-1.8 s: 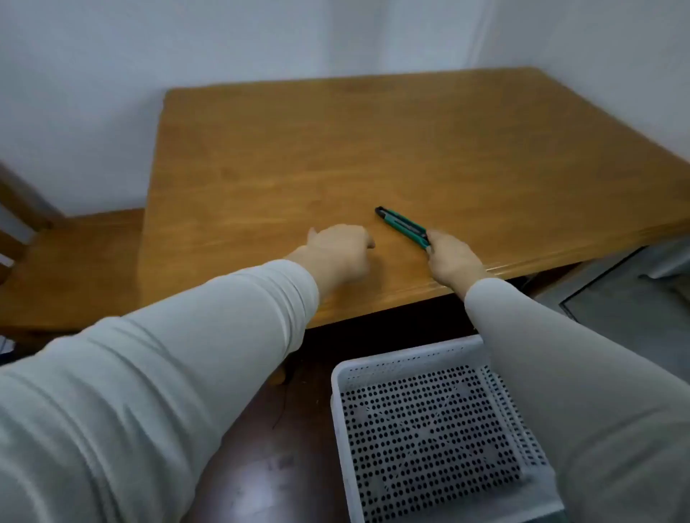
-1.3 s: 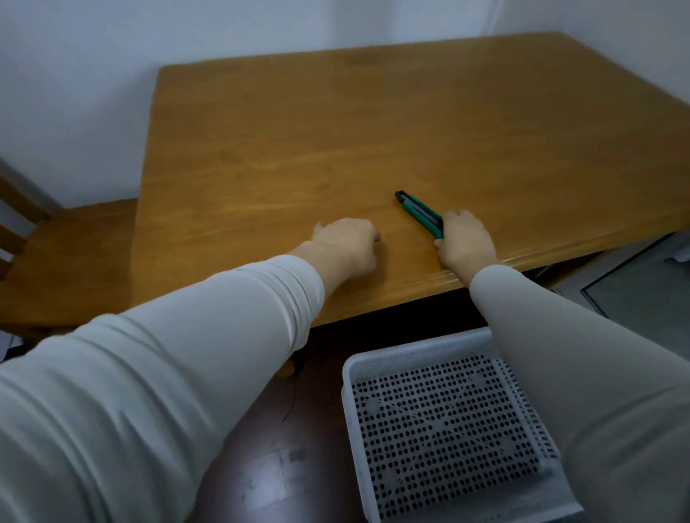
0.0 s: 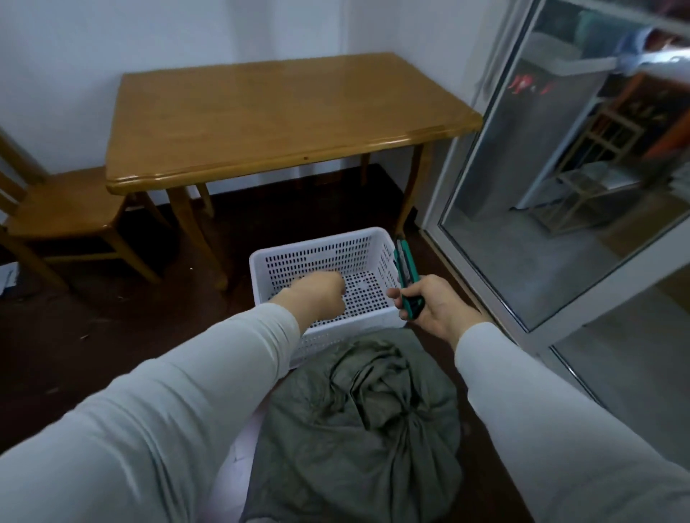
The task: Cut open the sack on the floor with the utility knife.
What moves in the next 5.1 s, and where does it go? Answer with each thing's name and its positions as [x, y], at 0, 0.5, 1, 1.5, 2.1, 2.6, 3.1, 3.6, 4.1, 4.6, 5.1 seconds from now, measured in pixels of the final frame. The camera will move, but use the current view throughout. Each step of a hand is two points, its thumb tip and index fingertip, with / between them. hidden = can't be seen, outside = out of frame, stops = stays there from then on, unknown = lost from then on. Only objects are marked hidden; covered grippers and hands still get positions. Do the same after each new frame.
green utility knife: [408, 277] [454, 348] [458, 386] [434, 391] [424, 398] [416, 405] [416, 414] [423, 410] [427, 402] [420, 400] [420, 400]
gray-green woven sack: [361, 426] [361, 426] [361, 426] [361, 426] [369, 412] [381, 418] [385, 430] [380, 416] [377, 417] [382, 425] [379, 429]
left hand: [333, 301]/[339, 296] [367, 348]/[372, 345] [392, 375]/[389, 378] [400, 391]/[402, 378] [386, 403]/[413, 391] [391, 426]/[401, 395] [396, 423]/[390, 407] [399, 389]/[395, 382] [393, 409]/[398, 385] [406, 395]/[402, 390] [407, 413]/[407, 407]
right hand: [404, 297]/[399, 286] [448, 366]/[439, 358] [450, 393]/[450, 383] [432, 396]/[430, 386] [420, 398]/[418, 394] [416, 407]/[414, 396] [418, 413]/[415, 410] [402, 408]/[414, 403] [415, 412]/[421, 398] [423, 395]/[419, 395] [405, 399]/[418, 399]

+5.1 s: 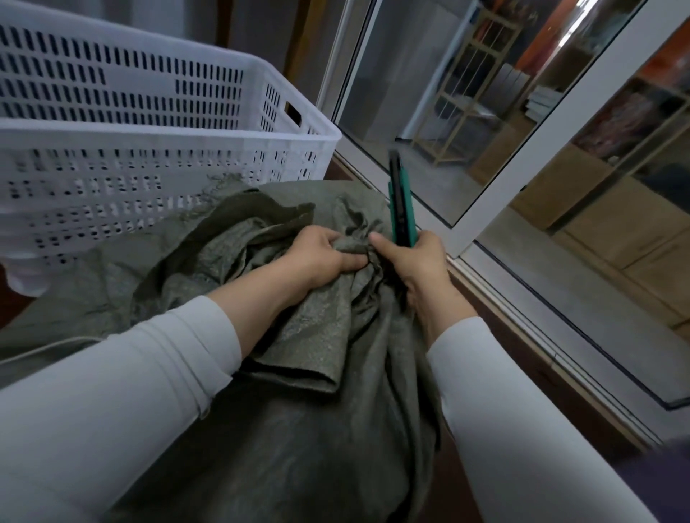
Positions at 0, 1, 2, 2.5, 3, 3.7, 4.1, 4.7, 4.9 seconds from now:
green utility knife: [402, 213] [391, 250] [408, 224] [390, 258] [379, 243] [379, 247] [368, 248] [369, 248] [363, 251]
gray-green woven sack: [286, 361] [288, 369] [297, 353] [293, 356] [295, 360] [300, 362] [298, 359] [296, 362] [292, 357]
left hand: [367, 265]/[363, 256] [355, 321]/[379, 262] [348, 262]/[349, 233] [352, 246]/[352, 232] [357, 239]/[333, 222] [356, 249]/[338, 239] [346, 239]/[325, 233] [345, 244]/[326, 239] [336, 238]/[315, 233]
right hand: [360, 232]/[382, 238] [366, 261]/[377, 264] [395, 242]/[393, 237] [384, 263]/[388, 266] [383, 249]/[382, 224] [380, 269]/[386, 233] [363, 270]/[373, 238] [368, 265]/[370, 249] [364, 257]/[360, 245]

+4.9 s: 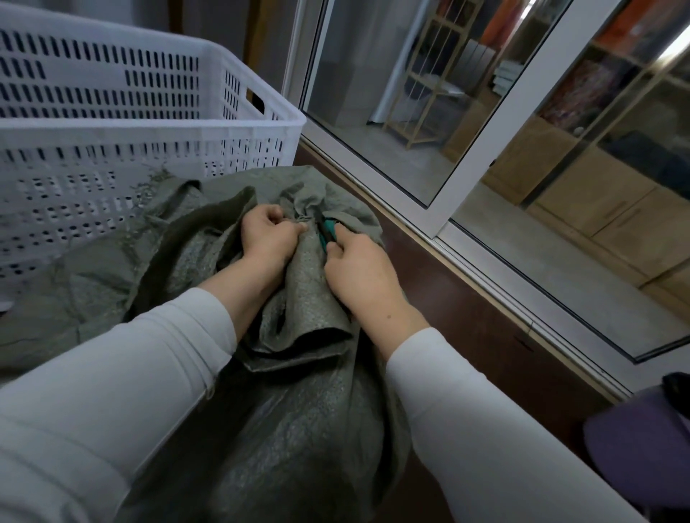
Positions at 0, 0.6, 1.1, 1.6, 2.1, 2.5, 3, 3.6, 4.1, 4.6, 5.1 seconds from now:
green utility knife: [329, 233] [340, 229] [383, 219] [372, 201] [377, 198] [416, 192] [413, 166] [377, 210] [383, 212] [355, 227] [411, 177]
gray-green woven sack: [264, 345] [260, 349] [267, 357] [274, 354] [274, 356] [280, 343] [281, 333] [280, 353] [281, 354] [272, 363] [256, 260]
thin black rope tie: [338, 239] [338, 239] [338, 239] hidden hidden hidden hidden hidden hidden [313, 236] [331, 164]
left hand: [303, 223]/[281, 219] [308, 220]/[291, 212] [332, 237]/[312, 212] [341, 255]/[323, 209] [357, 257]/[331, 200] [353, 253]/[370, 181] [369, 208]/[362, 191] [311, 215]/[303, 222] [327, 208]/[321, 214] [270, 209]/[254, 204] [281, 100]/[288, 114]
right hand: [330, 239]/[327, 228] [340, 225]/[333, 232] [343, 238]/[370, 231] [332, 233]/[352, 220] [332, 226]/[353, 219] [364, 202]/[388, 201] [359, 182]/[387, 177] [344, 256]/[364, 232] [341, 182]/[365, 210] [320, 258]/[344, 247] [361, 197]/[390, 194]

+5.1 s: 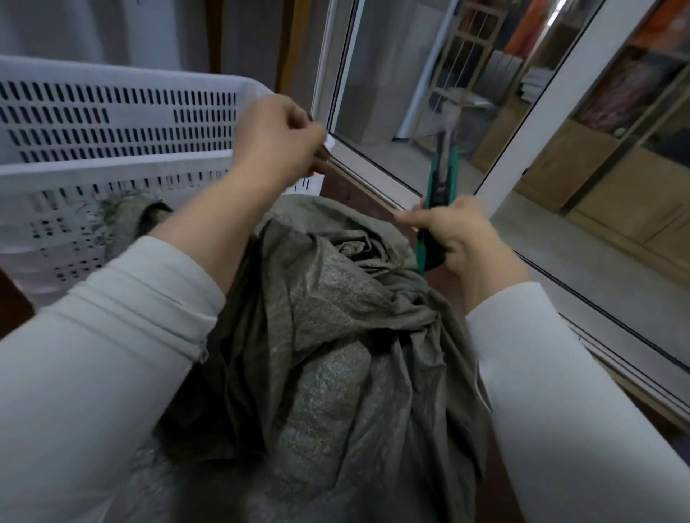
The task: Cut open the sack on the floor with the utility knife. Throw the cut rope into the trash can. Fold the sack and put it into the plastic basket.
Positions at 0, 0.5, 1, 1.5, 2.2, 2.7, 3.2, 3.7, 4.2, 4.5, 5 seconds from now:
green utility knife: [440, 192] [462, 189] [676, 321] outside outside outside [655, 522] [628, 514] hidden hidden hidden
gray-green woven sack: [318, 367] [318, 367] [318, 367] [318, 367] [318, 367] [318, 367] [318, 367] [318, 367] [318, 367] [391, 332] [371, 297]
thin black rope tie: [361, 183] [385, 185] [649, 289] outside outside hidden hidden hidden hidden hidden hidden
left hand: [314, 128]/[320, 140] [346, 165]/[356, 178] [611, 306]/[601, 303] outside outside outside [674, 468]/[659, 455] [625, 429]/[610, 410] [463, 335]/[467, 249] [370, 312]/[378, 203] [387, 171]/[406, 177]
right hand: [390, 213]/[419, 209] [411, 202]/[436, 194] [614, 308]/[644, 311] outside outside outside outside [624, 515]/[642, 517] [492, 318]/[487, 327] [429, 352]/[447, 288] [416, 271]/[404, 240]

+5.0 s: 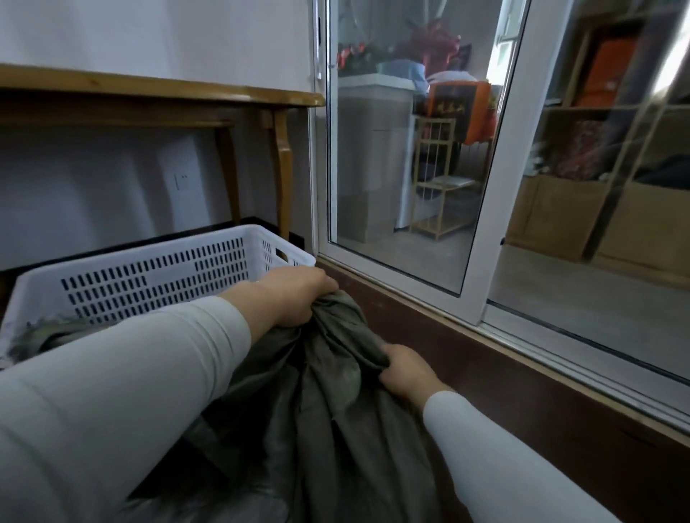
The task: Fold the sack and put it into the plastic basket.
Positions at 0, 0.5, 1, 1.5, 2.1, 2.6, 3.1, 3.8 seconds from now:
gray-green woven sack: [307, 415] [356, 318] [264, 365] [253, 398] [259, 395] [254, 326] [239, 399] [241, 380]
left hand: [312, 301]/[335, 298] [300, 187]/[317, 174] [192, 364]/[226, 278] [135, 380]/[160, 387] [173, 400]/[178, 372] [204, 327]/[211, 295] [202, 326]/[212, 329] [203, 290]/[212, 278]
right hand: [377, 373]/[367, 343] [438, 186]/[442, 182] [265, 267]/[269, 263] [313, 291]/[325, 265] [332, 287]/[334, 291] [273, 118]/[259, 132] [269, 266]/[275, 255] [300, 239]/[302, 248]

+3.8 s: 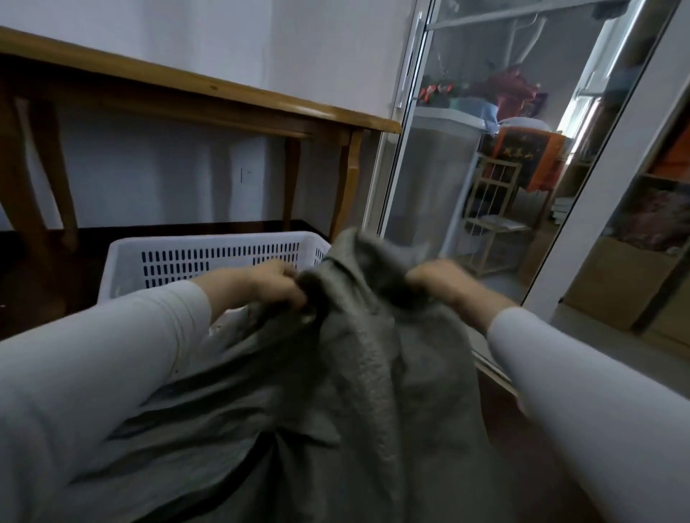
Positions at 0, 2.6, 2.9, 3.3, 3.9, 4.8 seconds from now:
gray-green woven sack: [329, 399] [476, 40] outside outside outside [341, 71]
left hand: [305, 306]/[313, 296] [356, 5]/[360, 33] outside outside outside [271, 84]/[260, 84]
right hand: [403, 278]/[402, 287] [591, 20]/[576, 45] outside outside outside [403, 24]/[403, 28]

